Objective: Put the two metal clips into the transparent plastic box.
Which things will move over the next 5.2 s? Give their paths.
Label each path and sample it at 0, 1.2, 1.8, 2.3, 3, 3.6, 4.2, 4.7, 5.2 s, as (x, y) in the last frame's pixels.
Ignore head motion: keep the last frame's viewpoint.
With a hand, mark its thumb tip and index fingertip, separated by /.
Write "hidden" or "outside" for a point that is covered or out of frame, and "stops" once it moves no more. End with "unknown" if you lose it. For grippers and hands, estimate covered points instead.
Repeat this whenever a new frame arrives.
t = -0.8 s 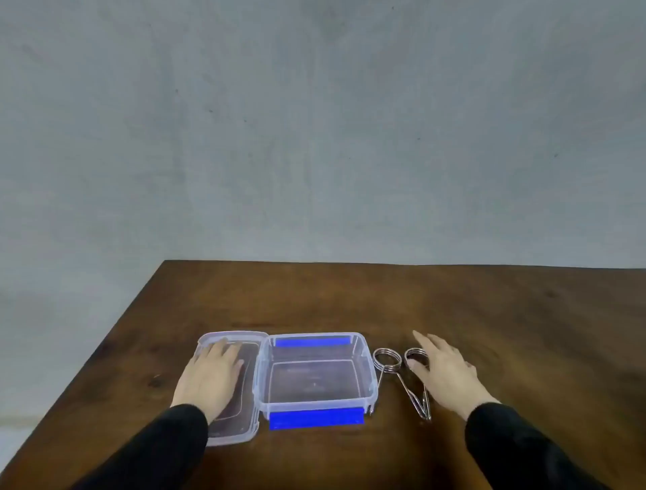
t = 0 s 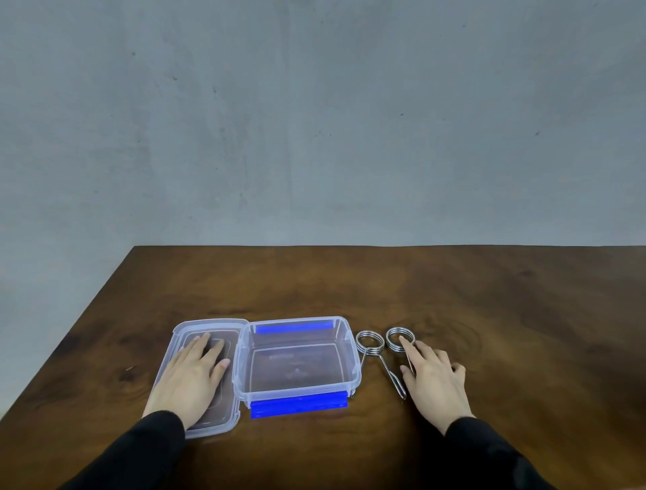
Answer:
metal spring clip: (405, 354) (284, 361) (279, 371) stops
metal spring clip: (374, 358) (374, 358) (374, 358) (374, 358) (385, 354) (368, 299) (270, 364) stops
left hand: (223, 359)/(219, 338) (226, 359)/(221, 335) (226, 359)/(220, 335) (226, 359)/(220, 335) (226, 360)/(221, 335) (227, 359)/(220, 335) (226, 359)/(220, 335) (227, 360)/(220, 337) (222, 398)/(216, 404)
right hand: (404, 364)/(405, 335) (286, 369)/(267, 354) (286, 384)/(262, 364) (365, 326)/(367, 306) (381, 364)/(391, 332) (370, 311)/(365, 286) (284, 371)/(260, 346) (280, 378)/(261, 347) (329, 339)/(334, 305)

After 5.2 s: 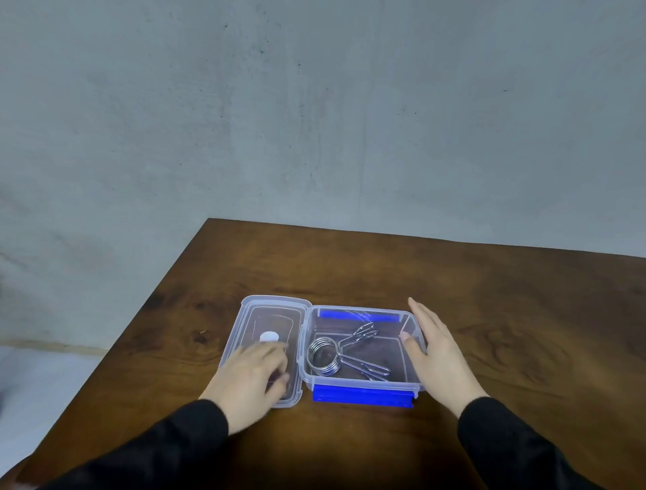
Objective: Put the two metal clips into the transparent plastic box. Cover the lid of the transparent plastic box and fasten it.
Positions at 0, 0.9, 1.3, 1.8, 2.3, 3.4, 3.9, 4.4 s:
transparent plastic lid with label: (265, 348) (353, 283) (366, 324) (365, 341) stops
left hand: (288, 375)/(282, 379) (292, 255)/(301, 259) (311, 299)/(311, 294) (314, 320)/(317, 316) (317, 322)/(309, 307) (332, 338)/(330, 322) (332, 409)/(326, 364) (325, 378)/(325, 366)
right hand: (399, 334)/(407, 299) (420, 289)/(424, 266) (419, 316)/(414, 313) (414, 333)/(412, 335) (411, 335)/(418, 322) (397, 371)/(393, 345) (400, 415)/(399, 367) (411, 385)/(400, 367)

